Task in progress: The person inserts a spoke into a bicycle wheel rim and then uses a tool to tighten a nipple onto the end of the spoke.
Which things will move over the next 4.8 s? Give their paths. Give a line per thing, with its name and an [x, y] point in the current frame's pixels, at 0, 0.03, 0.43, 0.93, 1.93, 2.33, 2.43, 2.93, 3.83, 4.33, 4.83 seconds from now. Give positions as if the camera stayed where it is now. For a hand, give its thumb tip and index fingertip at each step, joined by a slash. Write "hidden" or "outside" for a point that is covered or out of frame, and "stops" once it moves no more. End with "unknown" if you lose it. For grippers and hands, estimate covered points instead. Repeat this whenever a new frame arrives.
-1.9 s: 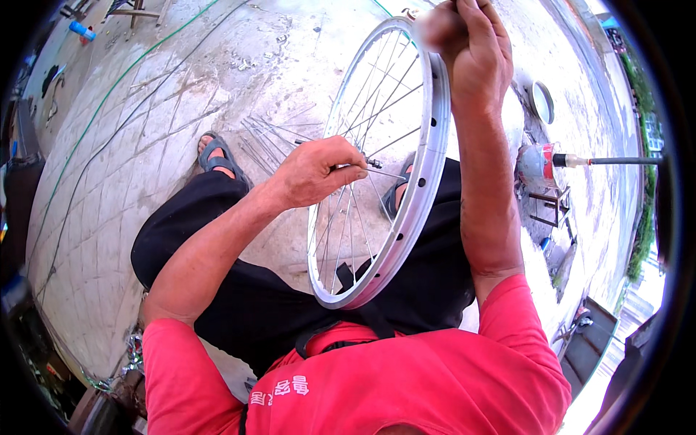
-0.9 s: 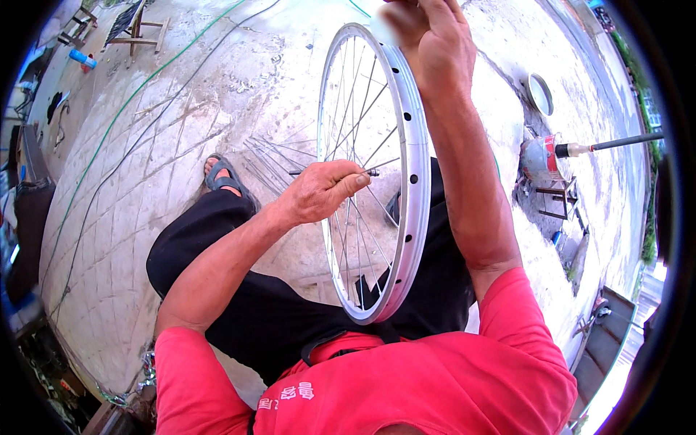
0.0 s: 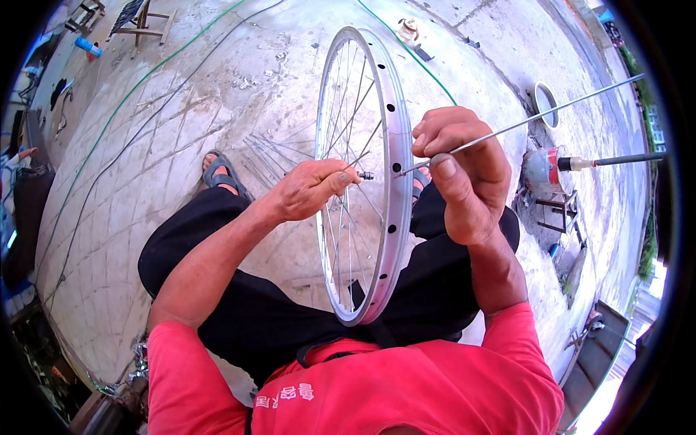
silver spoked bicycle wheel: [361, 175] [361, 175] [363, 174] [365, 175] [371, 169] [374, 170] [375, 170] [375, 170] [363, 168] [386, 160] [405, 141]
long thin metal spoke tool: [522, 123] [524, 125] [529, 140] [524, 131] [532, 130] [528, 134] [530, 134] [530, 133] [538, 103] [560, 83] [569, 93]
left hand: [350, 171]/[353, 186] [350, 171]/[353, 186] [351, 172]/[357, 180] [356, 173]/[359, 183] [394, 174]/[380, 182] [394, 178]/[381, 183] [394, 180]/[381, 184] [394, 179]/[379, 185] [396, 167]/[373, 184] [410, 152]/[395, 154] [435, 155]/[428, 158]
right hand: [434, 163]/[430, 145] [433, 164]/[430, 147] [419, 161]/[424, 148] [418, 158]/[426, 145] [449, 149]/[452, 138] [450, 152]/[454, 141] [451, 152]/[453, 141] [451, 152]/[453, 140] [450, 133]/[446, 123] [482, 118]/[475, 115] [502, 124]/[498, 122]

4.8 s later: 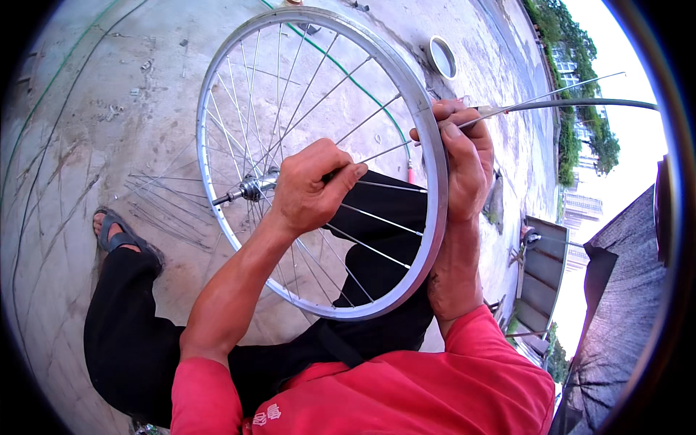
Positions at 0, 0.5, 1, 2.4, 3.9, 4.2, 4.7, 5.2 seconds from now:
silver spoked bicycle wheel: [320, 163] [328, 168] [327, 169] [316, 199] [313, 180] [314, 180] [315, 183] [311, 175]
long thin metal spoke tool: [541, 97] [541, 114] [541, 108] hidden [459, 61] [453, 64] hidden hidden
left hand: [359, 169]/[350, 173] [366, 176]/[356, 183] [363, 176]/[353, 182] [265, 213]/[256, 196] [268, 235]/[264, 238] [275, 246]/[270, 248] [277, 258]/[272, 256] [289, 265]/[280, 259]
right hand: [450, 128]/[442, 124] [451, 137]/[444, 134] [449, 133]/[441, 129] [413, 86]/[402, 84] [422, 76]/[411, 73] [422, 75]/[411, 71] [423, 75]/[411, 71] [409, 55]/[400, 56]

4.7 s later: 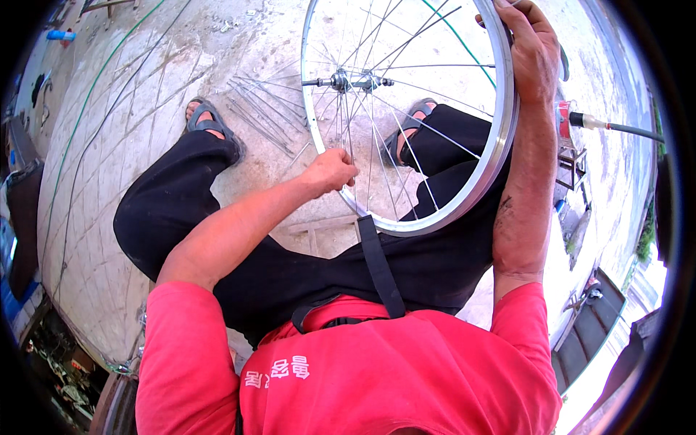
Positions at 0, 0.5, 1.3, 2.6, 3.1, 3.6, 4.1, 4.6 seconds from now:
long thin metal spoke tool: hidden hidden hidden [532, 8] [530, 8] [526, 9] [533, 21] [565, 40]
left hand: [353, 173]/[349, 171] [363, 182]/[356, 176] [386, 182]/[388, 197] [402, 179]/[396, 199] [426, 152]/[427, 182] [437, 156]/[438, 188] [442, 162]/[444, 193] [437, 174]/[435, 204]
right hand: [502, 3]/[492, 0] outside outside [506, 8]/[497, 8] [504, 3]/[495, 4] [510, 12]/[497, 1] [529, 34]/[511, 16] [548, 48]/[529, 36]

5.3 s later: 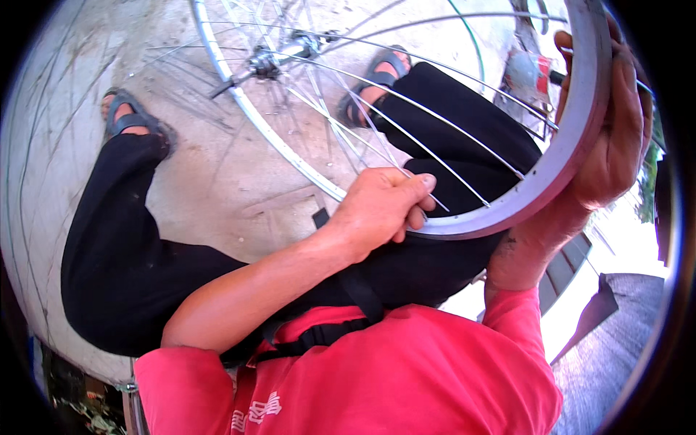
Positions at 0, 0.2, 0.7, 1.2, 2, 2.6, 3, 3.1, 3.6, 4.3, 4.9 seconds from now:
silver spoked bicycle wheel: [394, 67] [379, 62] [367, 56] [369, 67] [367, 52] [362, 45] [362, 43] [360, 43] [362, 38] stops
left hand: [431, 175]/[427, 208] [431, 172]/[424, 205] [424, 167]/[416, 197] [379, 152]/[376, 177] [275, 130]/[274, 128] [291, 137]/[291, 135] [292, 136]/[300, 133] [293, 135]/[301, 132] [295, 134]/[298, 136] [295, 144]/[295, 142] [292, 145]/[291, 145]
right hand: [593, 80]/[603, 47] [600, 72]/[592, 27] unknown

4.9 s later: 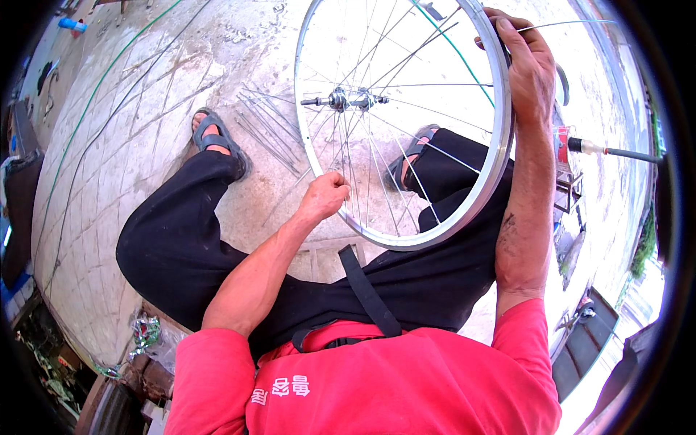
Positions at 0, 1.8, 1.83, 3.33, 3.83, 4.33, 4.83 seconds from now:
silver spoked bicycle wheel: [400, 107] [383, 90] [382, 90] [380, 99] [374, 98] [372, 106] [336, 115]
long thin metal spoke tool: [563, 22] [577, 27] [576, 26] [582, 30] [589, 22] [568, 14] [360, 163]
left hand: [345, 190]/[344, 191] [379, 94]/[373, 66] [380, 98]/[375, 71] [390, 130]/[387, 119] [400, 138]/[401, 129] [389, 126]/[381, 130] [336, 98]/[323, 132]
right hand: [504, 27]/[492, 17] [485, 27]/[455, 21] [484, 28]/[454, 21] [479, 29]/[452, 23] [464, 17]/[437, 11] [503, 14]/outside [358, 182]/[364, 188]

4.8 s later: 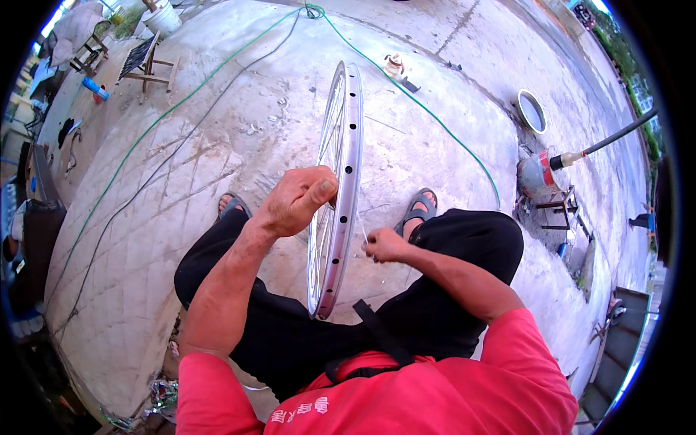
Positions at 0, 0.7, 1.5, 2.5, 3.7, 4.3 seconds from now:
silver spoked bicycle wheel: [336, 190] [293, 178] [302, 176] [322, 187] [345, 181] [347, 188]
left hand: [335, 179]/[329, 203] [266, 171]/[278, 190] [273, 192]/[290, 210] [256, 166]/[275, 191] [264, 179]/[284, 189] [260, 181]/[275, 200]
right hand: [364, 247]/[370, 253] [328, 190]/[328, 190] [312, 96]/[305, 104] [278, 145]/[279, 147] [289, 145]/[284, 154] [289, 155]/[286, 158]

